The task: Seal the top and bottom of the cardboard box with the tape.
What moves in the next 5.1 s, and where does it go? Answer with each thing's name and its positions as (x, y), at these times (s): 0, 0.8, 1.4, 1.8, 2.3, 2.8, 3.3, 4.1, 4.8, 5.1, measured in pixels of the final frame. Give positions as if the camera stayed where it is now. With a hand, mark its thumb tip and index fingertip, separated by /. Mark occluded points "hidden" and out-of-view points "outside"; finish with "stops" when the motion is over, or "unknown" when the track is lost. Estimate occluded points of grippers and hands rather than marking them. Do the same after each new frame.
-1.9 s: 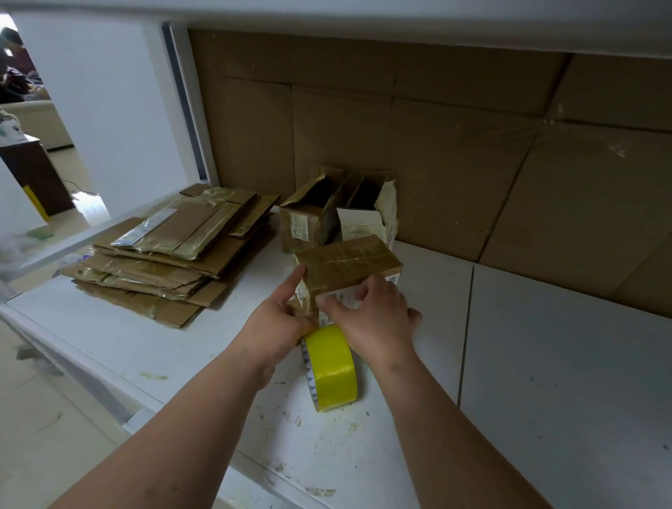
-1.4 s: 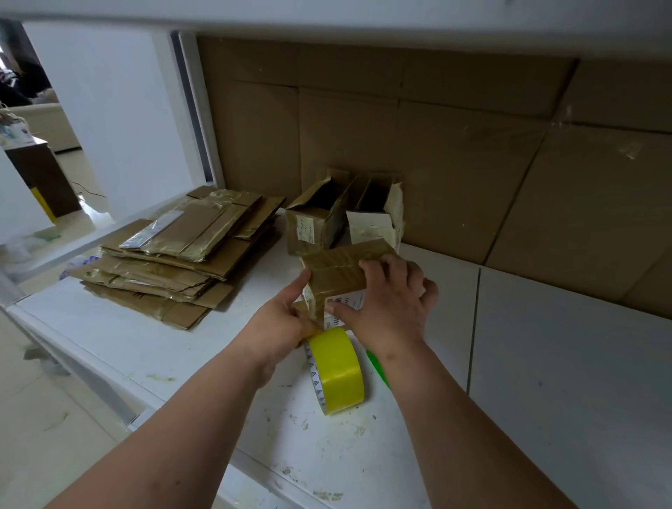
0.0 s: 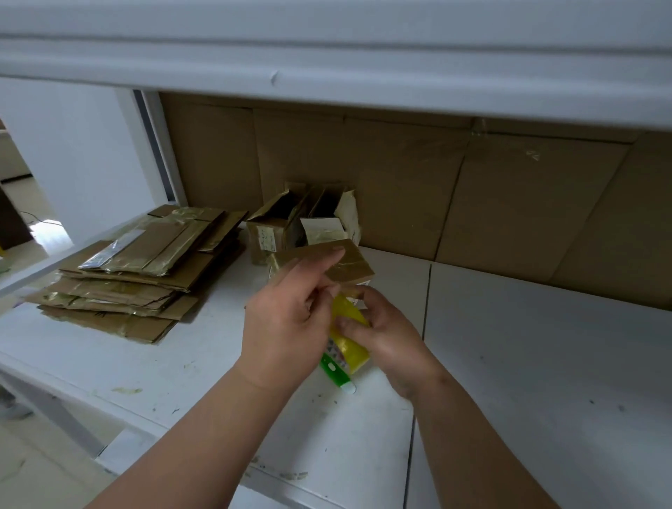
small brown cardboard box with white labels: (334, 267) (299, 261) (280, 277) (285, 283) (270, 253) (270, 296) (273, 297) (283, 298) (267, 293) (267, 293)
yellow tape roll: (348, 334) (393, 344) (369, 309) (338, 301) (326, 308) (348, 336) (336, 332) (326, 361) (309, 328) (319, 330)
left hand: (325, 285)/(341, 244) (318, 299)/(315, 255) (280, 274)/(240, 259) (267, 278)/(251, 261) (236, 202)/(233, 194) (281, 246)/(277, 228) (263, 252)/(255, 238) (262, 238)/(279, 294) (261, 279)/(262, 282) (256, 286)/(257, 285)
right hand: (331, 318)/(335, 289) (392, 302)/(385, 309) (377, 273)/(367, 273) (351, 272)/(345, 269) (332, 276)/(324, 276) (348, 295)/(343, 301) (332, 288)/(328, 295) (300, 300)/(301, 325) (311, 310)/(312, 280) (320, 302)/(324, 285)

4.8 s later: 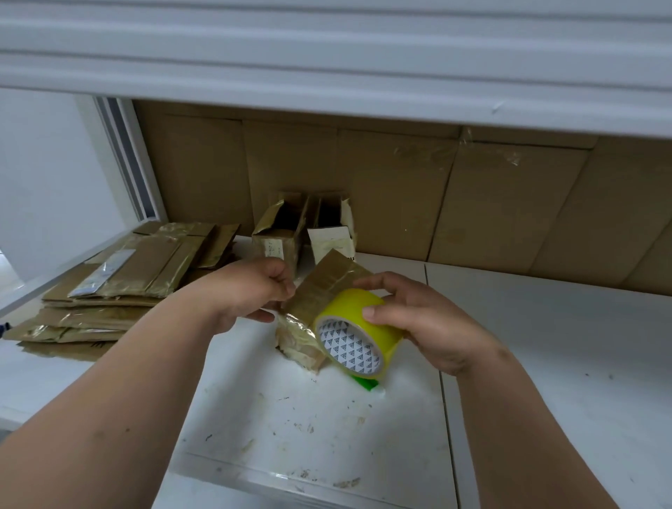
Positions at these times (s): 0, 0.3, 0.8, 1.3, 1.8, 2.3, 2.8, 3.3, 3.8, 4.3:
yellow tape roll: (357, 334) (368, 335) (374, 327) (362, 319) (350, 317) (352, 322) (353, 337) (353, 348) (344, 346) (348, 351)
left hand: (289, 291)/(290, 294) (283, 299)/(286, 297) (313, 262)/(325, 268) (322, 262)/(322, 276) (277, 275)/(288, 277) (256, 286)/(268, 284) (245, 292)/(254, 287) (253, 305)/(253, 312) (260, 304)/(260, 315) (258, 300)/(266, 288)
right hand: (363, 316)/(350, 288) (370, 307)/(363, 291) (374, 294)/(369, 285) (367, 285)/(362, 274) (358, 288)/(351, 278) (347, 287)/(343, 284) (333, 295)/(334, 300) (333, 307)/(335, 312) (331, 310)/(329, 310) (337, 316)/(335, 314)

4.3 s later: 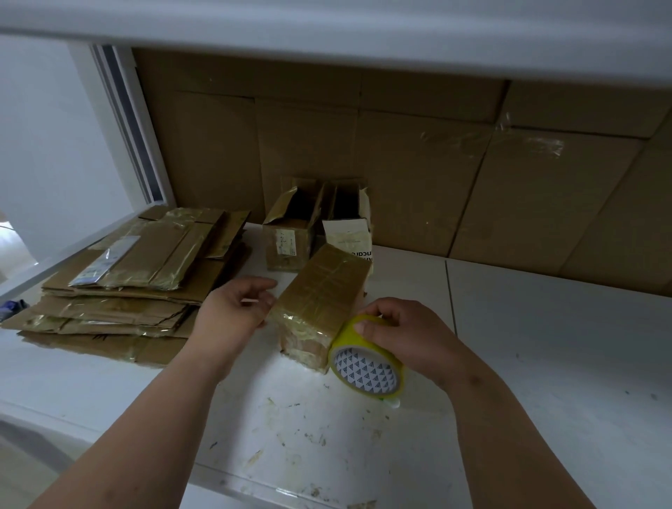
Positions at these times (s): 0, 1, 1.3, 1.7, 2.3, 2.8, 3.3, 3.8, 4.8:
small brown cardboard box with white labels: (319, 304) (326, 298) (329, 290) (345, 290) (346, 294) (347, 299) (348, 303) (346, 303) (341, 291)
yellow tape roll: (366, 359) (358, 378) (348, 371) (319, 359) (321, 363) (318, 361) (328, 390) (320, 382) (319, 383)
green utility knife: (392, 401) (392, 401) (392, 401) hidden hidden hidden hidden (357, 370) (355, 327)
left hand: (268, 298)/(278, 284) (280, 299)/(288, 289) (282, 298)/(280, 276) (304, 295)/(302, 268) (307, 304)/(304, 276) (307, 303)/(310, 282) (308, 301)/(306, 283) (317, 335)/(300, 280) (317, 342)/(293, 280)
right hand: (355, 320)/(352, 317) (316, 323)/(347, 316) (310, 322)/(334, 313) (296, 339)/(308, 310) (321, 357)/(317, 314) (325, 358)/(319, 348) (332, 381)/(323, 389) (356, 372)/(347, 382) (355, 323)/(341, 319)

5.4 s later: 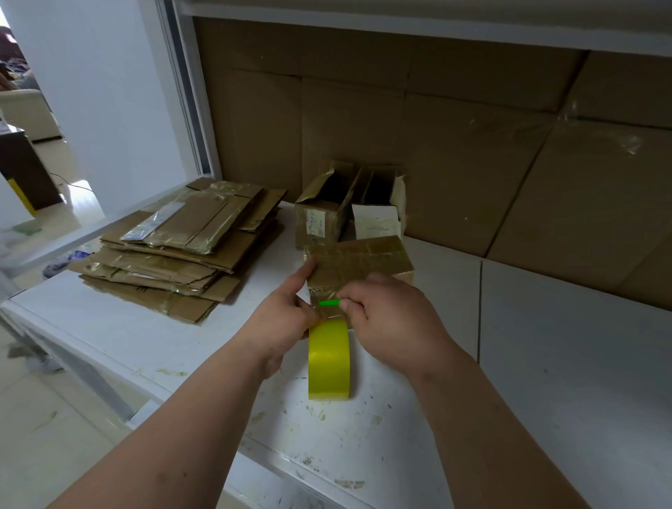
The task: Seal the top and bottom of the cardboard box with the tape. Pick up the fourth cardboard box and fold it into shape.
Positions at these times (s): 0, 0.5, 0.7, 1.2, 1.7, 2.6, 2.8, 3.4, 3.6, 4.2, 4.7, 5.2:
small brown cardboard box with white labels: (357, 269) (357, 267) (356, 269) (359, 281) (352, 276) (353, 281) (355, 281) (377, 272) (400, 259) (452, 301) (439, 273) (429, 247)
yellow tape roll: (329, 359) (328, 358) (328, 358) (335, 360) (335, 361) (332, 358) (333, 359) (334, 368) (307, 367) (401, 373) (403, 337) (411, 305)
green utility knife: (332, 303) (331, 300) (343, 299) (373, 337) (376, 351) stops
left hand: (325, 317)/(316, 258) (323, 316)/(317, 258) (320, 316)/(316, 258) (332, 304)/(315, 251) (322, 285)/(323, 255) (313, 286)/(325, 256) (313, 288)/(326, 257) (322, 306)/(320, 270) (321, 290)/(323, 265) (439, 281)/(431, 268) (434, 260)/(429, 255) (410, 268)/(402, 249)
right hand: (343, 297)/(334, 296) (341, 290)/(335, 291) (354, 289)/(347, 292) (388, 332)/(388, 336) (331, 295)/(339, 261) (347, 288)/(342, 260) (372, 289)/(353, 261) (403, 283)/(406, 264) (441, 274)/(449, 251) (482, 321)/(486, 308) (454, 286)/(460, 282) (449, 280)/(446, 271)

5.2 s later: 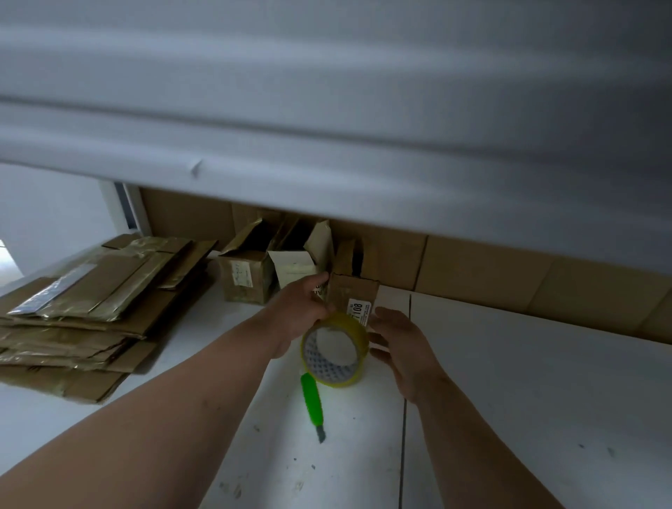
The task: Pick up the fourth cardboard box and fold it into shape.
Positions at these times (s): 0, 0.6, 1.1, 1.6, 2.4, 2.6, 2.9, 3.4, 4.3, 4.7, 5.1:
yellow tape roll: (335, 351) (314, 387) (247, 385) (145, 366) (137, 330) (134, 348) (173, 395) (364, 508) (370, 484) (364, 460) (356, 464)
larger brown cardboard box with long white label: (97, 280) (97, 280) (97, 280) (91, 278) (84, 217) (85, 207) (130, 293) (219, 362) (246, 433) (244, 440) (239, 455)
left hand: (330, 313)/(324, 294) (307, 330)/(319, 299) (99, 324)/(120, 295) (45, 324)/(62, 287) outside/(16, 224) outside/(0, 216) (9, 309)/(48, 285) (66, 351)/(104, 339) (139, 380)/(172, 383) (141, 365)/(144, 345) (148, 437)/(175, 398)
right hand: (367, 321)/(367, 312) (317, 344)/(314, 335) (261, 331)/(257, 340) (159, 332)/(155, 336) (151, 304)/(143, 303) (151, 317)/(143, 314) (204, 356)/(191, 355) (398, 433)/(394, 451) (360, 436)/(389, 424) (323, 438)/(381, 421) (296, 459)/(378, 411)

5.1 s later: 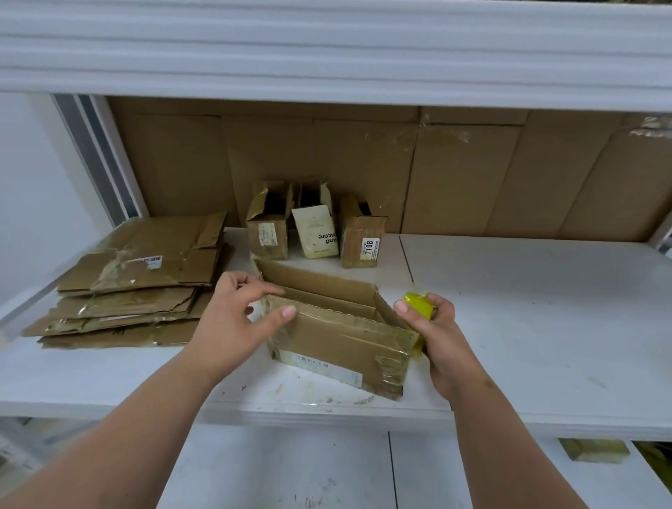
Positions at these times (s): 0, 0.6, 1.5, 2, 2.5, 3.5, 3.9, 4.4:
yellow tape roll: (418, 310) (415, 306) (421, 317) (417, 300) (440, 276) (310, 291) (311, 288) (345, 291)
larger brown cardboard box with long white label: (336, 331) (338, 335) (334, 342) (335, 342) (338, 341) (334, 347) stops
left hand: (293, 313)/(291, 297) (296, 340)/(268, 338) (297, 313)/(283, 309) (304, 308)/(306, 307) (310, 305)/(317, 298) (294, 279)/(294, 286) (269, 273)/(271, 282) (280, 273)/(288, 282)
right hand: (391, 303)/(417, 288) (377, 316)/(418, 285) (401, 291)/(425, 284) (379, 304)/(424, 280) (440, 266)/(447, 249) (305, 292)/(287, 258) (315, 302)/(318, 294) (341, 304)/(349, 285)

